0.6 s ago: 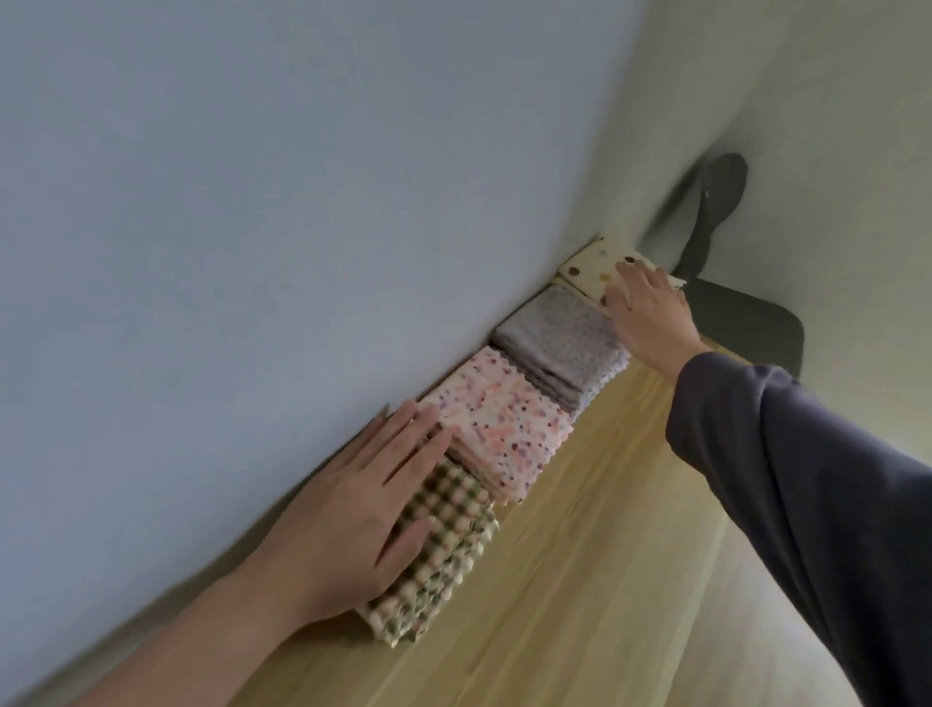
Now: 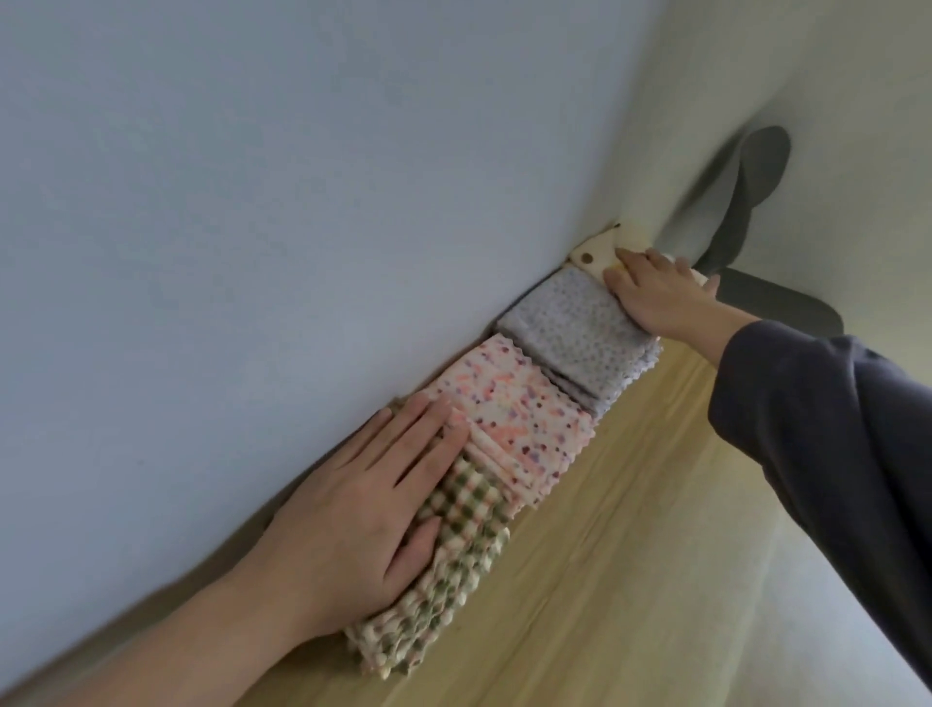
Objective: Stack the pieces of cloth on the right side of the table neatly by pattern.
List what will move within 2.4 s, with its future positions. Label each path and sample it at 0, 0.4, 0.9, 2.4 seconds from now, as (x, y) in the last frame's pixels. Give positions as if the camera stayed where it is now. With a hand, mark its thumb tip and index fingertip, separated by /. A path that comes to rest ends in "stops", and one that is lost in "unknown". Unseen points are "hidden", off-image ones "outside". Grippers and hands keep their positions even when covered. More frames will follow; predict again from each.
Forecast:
left hand: (437, 514)/(456, 422) (477, 510)/(495, 426) (527, 491)/(539, 410) (500, 501)/(520, 427)
right hand: (610, 268)/(620, 249) (588, 271)/(599, 247) (545, 295)/(572, 253) (565, 297)/(595, 262)

